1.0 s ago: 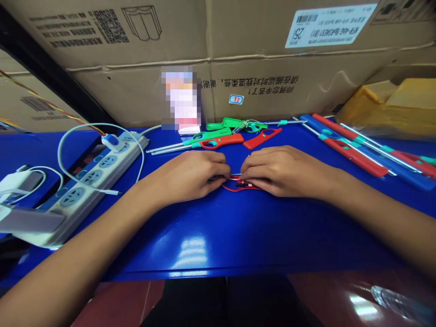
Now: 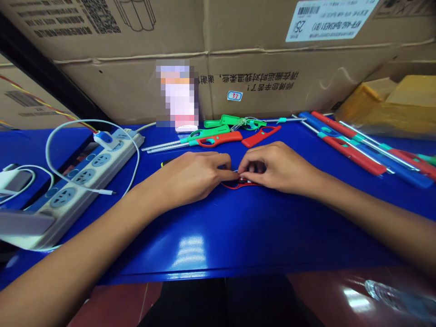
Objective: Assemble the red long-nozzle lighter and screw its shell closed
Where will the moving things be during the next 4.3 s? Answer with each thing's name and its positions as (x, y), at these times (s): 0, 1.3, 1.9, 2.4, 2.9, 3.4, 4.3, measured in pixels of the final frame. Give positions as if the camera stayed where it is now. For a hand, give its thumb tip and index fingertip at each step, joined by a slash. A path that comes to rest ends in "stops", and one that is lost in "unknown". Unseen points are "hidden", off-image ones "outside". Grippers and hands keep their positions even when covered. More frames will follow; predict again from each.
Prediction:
left hand: (218, 178)/(237, 179) (221, 178)/(236, 180) (224, 177)/(234, 182) (226, 177)/(231, 182) (227, 177)/(230, 182) (237, 170)/(240, 165) (237, 174)/(244, 171)
right hand: (243, 175)/(239, 175) (244, 175)/(239, 175) (246, 174)/(239, 176) (245, 174)/(241, 175) (245, 174)/(241, 177) (246, 167)/(242, 169) (257, 155)/(252, 151)

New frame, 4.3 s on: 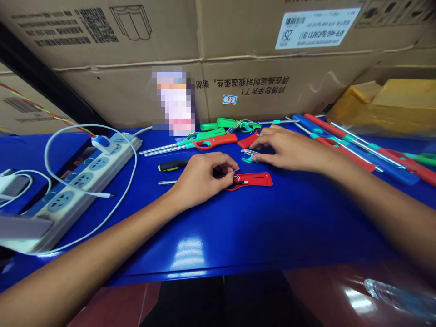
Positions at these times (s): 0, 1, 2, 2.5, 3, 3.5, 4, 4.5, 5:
clear lighter gas tank: (251, 153) (249, 170) (249, 170) (249, 170) (249, 171) stops
right hand: (251, 156)/(248, 153) (255, 169)/(246, 174) (255, 170)/(247, 173) (255, 170)/(247, 172) (255, 172)/(247, 175) (252, 172)/(247, 175) (249, 174)/(246, 176) stops

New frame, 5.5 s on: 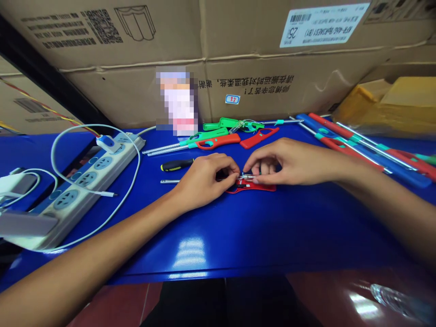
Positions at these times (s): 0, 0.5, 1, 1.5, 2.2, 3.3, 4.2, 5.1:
left hand: (235, 175)/(240, 177) (232, 179)/(240, 178) (235, 181)/(241, 178) (234, 182)/(241, 179) (234, 182)/(241, 180) stops
right hand: (252, 182)/(245, 178) (253, 179)/(248, 179) (258, 178)/(253, 182) (259, 182)/(258, 186) (257, 184)/(256, 184) (258, 181)/(259, 184) (258, 181)/(258, 184) (258, 178)/(254, 181)

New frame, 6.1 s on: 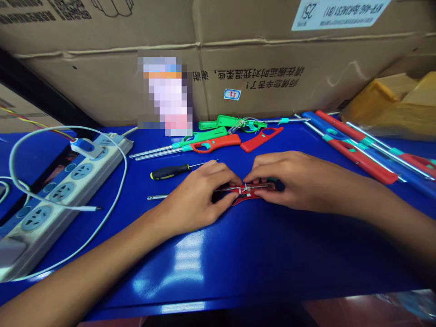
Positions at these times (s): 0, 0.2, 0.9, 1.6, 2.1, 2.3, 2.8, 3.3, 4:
open red long-nozzle lighter body: (247, 193) (247, 194) (243, 194) (239, 197) (238, 197) (238, 196) (241, 191) (243, 189) (245, 190)
left hand: (239, 193)/(244, 189) (238, 193)/(245, 190) (223, 190)/(230, 183) (195, 199)/(198, 203) (200, 198)/(206, 203) (201, 197)/(207, 202) (187, 197)/(193, 198) (198, 196)/(201, 195) (226, 200)/(228, 182)
right hand: (259, 189)/(249, 189) (259, 189)/(256, 192) (259, 190)/(253, 189) (256, 198)/(252, 192) (255, 199)/(250, 194) (254, 199)/(250, 193) (256, 193)/(257, 186) (276, 150)/(265, 145) (277, 179)/(274, 172)

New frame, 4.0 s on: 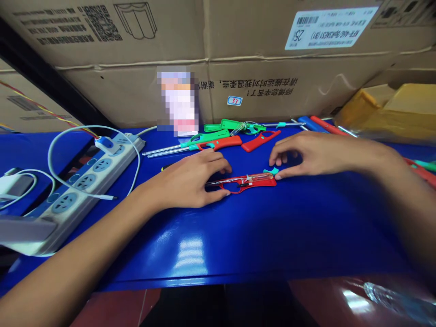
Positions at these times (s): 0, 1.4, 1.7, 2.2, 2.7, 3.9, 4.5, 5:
mint green lighter trigger: (273, 172) (241, 174) (243, 171) (236, 182) (233, 184) (237, 183) stops
left hand: (228, 192)/(230, 177) (236, 178)/(233, 181) (237, 169)/(239, 166) (230, 178)/(237, 182) (225, 181)/(229, 183) (230, 179)/(230, 183) (230, 180)/(233, 183) (229, 180)/(234, 183)
right hand: (274, 174)/(271, 169) (245, 179)/(240, 175) (237, 180)/(246, 182) (257, 191)/(254, 178) (255, 186)/(252, 180) (254, 186)/(253, 181) stops

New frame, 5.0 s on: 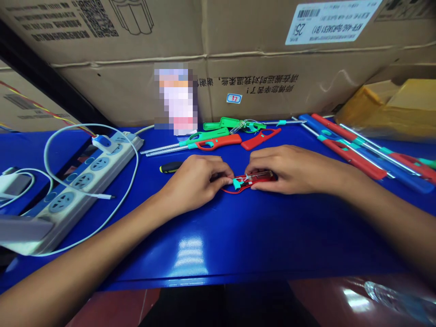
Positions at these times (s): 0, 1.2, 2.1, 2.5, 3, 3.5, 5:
right hand: (255, 184)/(255, 181) (243, 176)/(238, 174) (240, 179)/(237, 179) (241, 178)/(238, 180) (240, 178)/(239, 180) (240, 177)/(238, 179) (257, 185)/(251, 180)

